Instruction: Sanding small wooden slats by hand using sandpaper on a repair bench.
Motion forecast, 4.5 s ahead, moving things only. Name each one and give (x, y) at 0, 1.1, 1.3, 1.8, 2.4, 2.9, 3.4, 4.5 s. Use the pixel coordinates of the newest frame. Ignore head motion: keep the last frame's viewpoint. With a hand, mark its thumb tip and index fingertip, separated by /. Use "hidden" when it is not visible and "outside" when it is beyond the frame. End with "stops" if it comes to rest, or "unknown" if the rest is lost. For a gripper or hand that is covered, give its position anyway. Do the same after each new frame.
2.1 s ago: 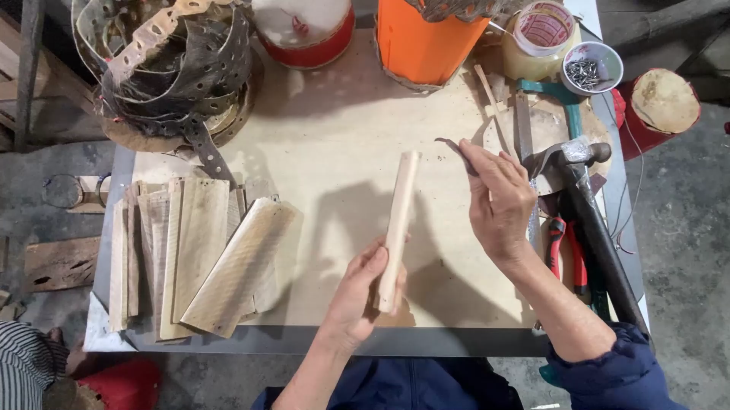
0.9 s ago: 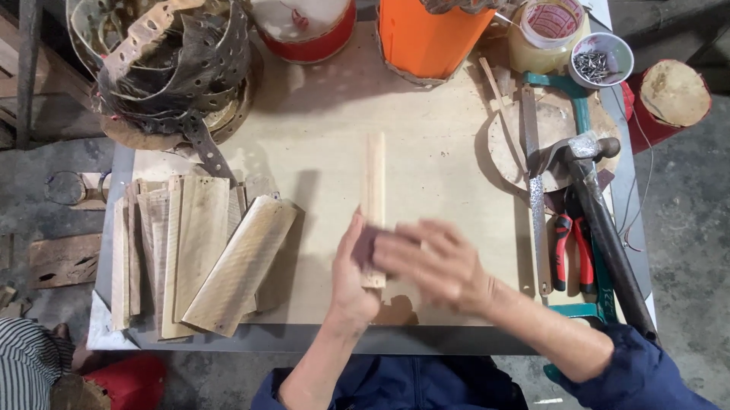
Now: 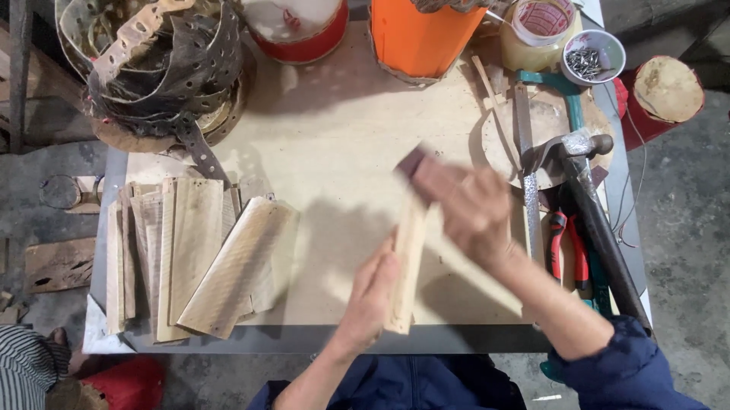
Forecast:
dark maroon sandpaper piece: (415, 171) (429, 176) (432, 179) (460, 175) (460, 175) (424, 207) (376, 268) (386, 238)
narrow pale wooden slat: (408, 253) (335, 173) stops
wide wooden slat with dark streak: (238, 266) (241, 262) (240, 260) (266, 259) (248, 249) (357, 220) (378, 220) (385, 225)
left hand: (395, 252)/(404, 223) (275, 294)/(238, 250) (255, 286)/(235, 254) (282, 274)/(220, 246) (285, 276)/(268, 264) (315, 222)/(379, 216) (346, 223)/(398, 229) (356, 229)/(397, 233)
right hand: (445, 187)/(432, 168) (463, 183)/(431, 170) (460, 184)/(434, 174) (484, 181)/(467, 167) (483, 182)/(468, 166) (455, 234)/(437, 215) (406, 269)/(395, 263) (430, 246)/(406, 229)

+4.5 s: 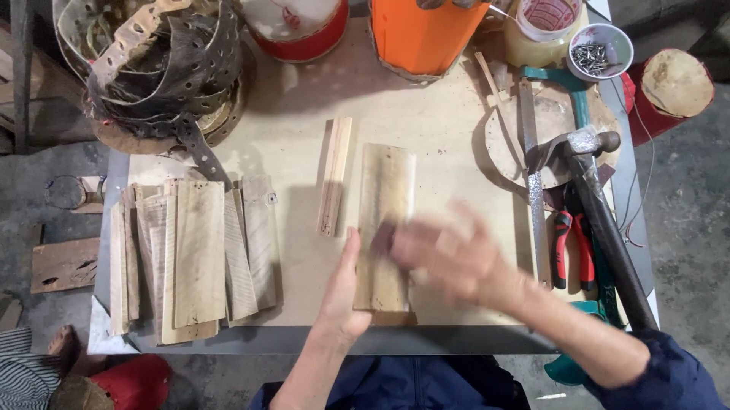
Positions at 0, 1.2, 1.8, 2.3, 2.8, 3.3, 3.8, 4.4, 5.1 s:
dark maroon sandpaper piece: (387, 239) (414, 191) (399, 213) (413, 185) (411, 180) (374, 250) (419, 175) (360, 281) (395, 265)
wide wooden slat with dark streak: (384, 228) (396, 248) (393, 247) (393, 249) (392, 251) (382, 238) (391, 247) (370, 213) (367, 217)
left hand: (355, 231)/(398, 235) (365, 241)/(417, 251) (366, 241)/(419, 257) (366, 241)/(418, 254) (365, 244)/(419, 263) (357, 238)/(400, 243) (363, 240)/(415, 250) (341, 210)/(396, 208) (359, 219)/(369, 193)
right hand: (430, 247)/(406, 230) (432, 217)/(418, 202) (435, 217)/(408, 209) (433, 213)/(413, 199) (441, 204)/(410, 195) (399, 264)/(382, 245) (451, 192)/(424, 177) (400, 290)/(372, 278) (426, 286)/(407, 267)

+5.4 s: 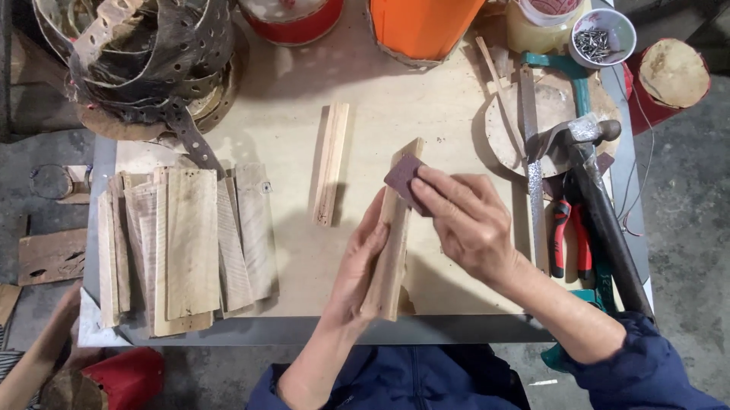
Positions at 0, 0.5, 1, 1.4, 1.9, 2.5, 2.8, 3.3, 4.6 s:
dark maroon sandpaper piece: (407, 182) (374, 259) (419, 181) (434, 164) (396, 207) (407, 194) (399, 227) (460, 181) (461, 224)
wide wooden slat with dark streak: (394, 231) (377, 221) (400, 255) (395, 243) (385, 234) (391, 238) (396, 247) (338, 164) (343, 166)
left hand: (385, 227)/(384, 193) (370, 217)/(374, 183) (390, 241)/(387, 194) (384, 240)/(372, 191) (373, 225)/(364, 185) (368, 222)/(358, 184) (376, 234)/(372, 195) (332, 161)/(316, 121) (215, 271)/(155, 248)
right hand: (417, 211)/(406, 217) (419, 271)/(392, 252) (447, 211)/(421, 197) (467, 185)/(446, 168) (435, 226)/(410, 207) (434, 240)/(406, 214) (441, 244)/(416, 234) (484, 187)/(469, 178) (491, 230)/(474, 216)

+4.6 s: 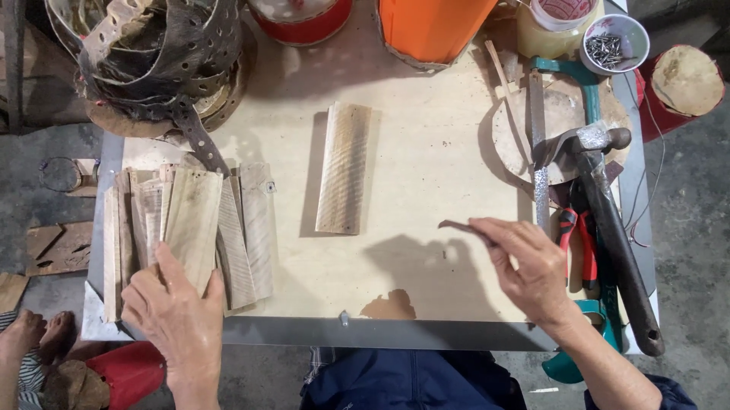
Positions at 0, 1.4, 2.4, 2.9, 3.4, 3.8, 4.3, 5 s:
dark maroon sandpaper piece: (463, 229) (396, 256) (411, 204) (394, 237) (408, 170) (395, 190) (416, 156) (372, 238)
pale wooden slat with nail holes: (192, 237) (400, 222) (399, 227) (392, 221) (407, 241) (404, 231) (405, 228) (382, 204)
left hand: (216, 269)/(157, 246) (367, 232)/(404, 240) (368, 232)/(403, 241) (363, 231)/(402, 237) (361, 238)/(418, 253) (349, 237)/(404, 230) (385, 246)/(401, 217) (317, 224)/(372, 219)
right hand: (493, 235)/(477, 220) (453, 268)/(416, 255) (449, 231)/(423, 214) (420, 237)/(421, 256) (432, 196)/(414, 183) (425, 203)/(405, 190) (437, 184)/(418, 176) (396, 266)/(380, 254)

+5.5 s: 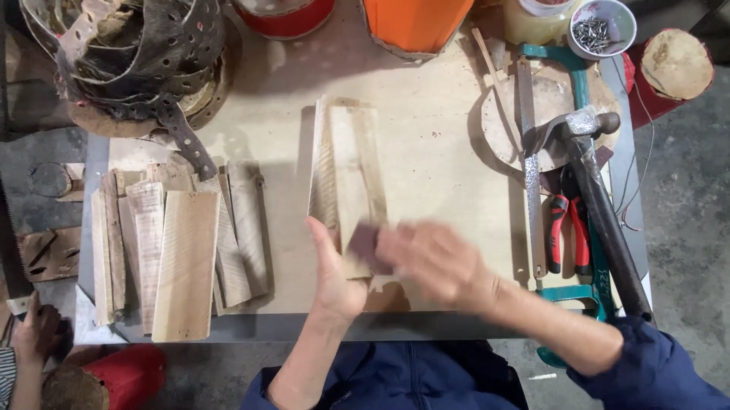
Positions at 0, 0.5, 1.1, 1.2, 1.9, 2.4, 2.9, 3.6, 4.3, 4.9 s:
dark maroon sandpaper piece: (368, 246) (389, 209) (366, 259) (367, 248) (386, 239) (373, 304) (424, 210) (474, 215) (491, 204) (485, 208)
pale wooden slat with nail holes: (358, 191) (374, 212) (370, 257) (370, 257) (381, 241) (372, 239) (342, 156) stops
wide tan wooden slat: (187, 265) (187, 265) (187, 265) (187, 265) (187, 265) (187, 265) (187, 265) (187, 265) (184, 260) (382, 217)
left hand: (307, 216)/(370, 201) (371, 249)/(372, 196) (353, 237)/(403, 252) (353, 229)/(402, 247) (364, 213)/(380, 209) (333, 211)/(390, 221) (347, 135)/(337, 121) (304, 230)/(275, 204) (196, 276)/(173, 292) (356, 224)/(363, 214)
right hand: (399, 255)/(383, 244) (422, 251)/(397, 219) (400, 274)/(381, 262) (405, 259)/(385, 247) (407, 254)/(407, 249) (388, 280)/(389, 284) (453, 204)/(438, 202) (492, 216)/(478, 214) (509, 209)/(505, 200) (498, 213)/(497, 199)

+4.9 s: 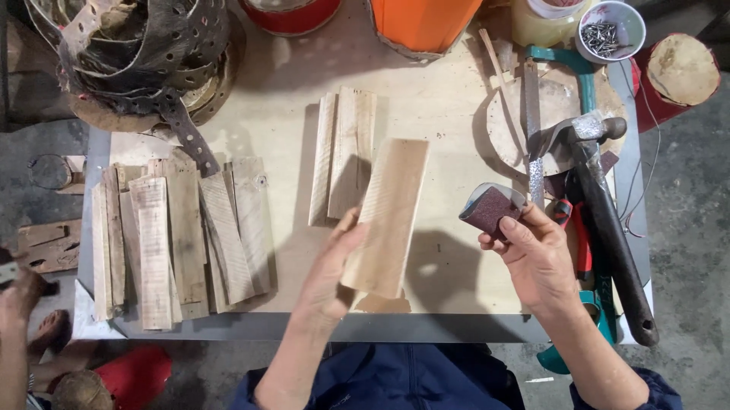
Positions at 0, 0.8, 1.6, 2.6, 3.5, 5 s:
dark maroon sandpaper piece: (490, 211) (392, 268) (398, 237) (397, 226) (440, 161) (387, 206)
wide tan wooden slat: (387, 218) (388, 203) (386, 211) (385, 207) (408, 233) (404, 225)
left hand: (360, 224)/(367, 214) (363, 227)/(366, 197) (368, 234)/(375, 202) (364, 233)/(368, 198) (357, 240)/(405, 222) (366, 250)/(409, 225)
right hand: (504, 216)/(503, 202) (464, 185)/(455, 173) (439, 241)/(422, 231) (435, 226)/(420, 222) (463, 184)/(451, 182) (414, 217)/(405, 207)

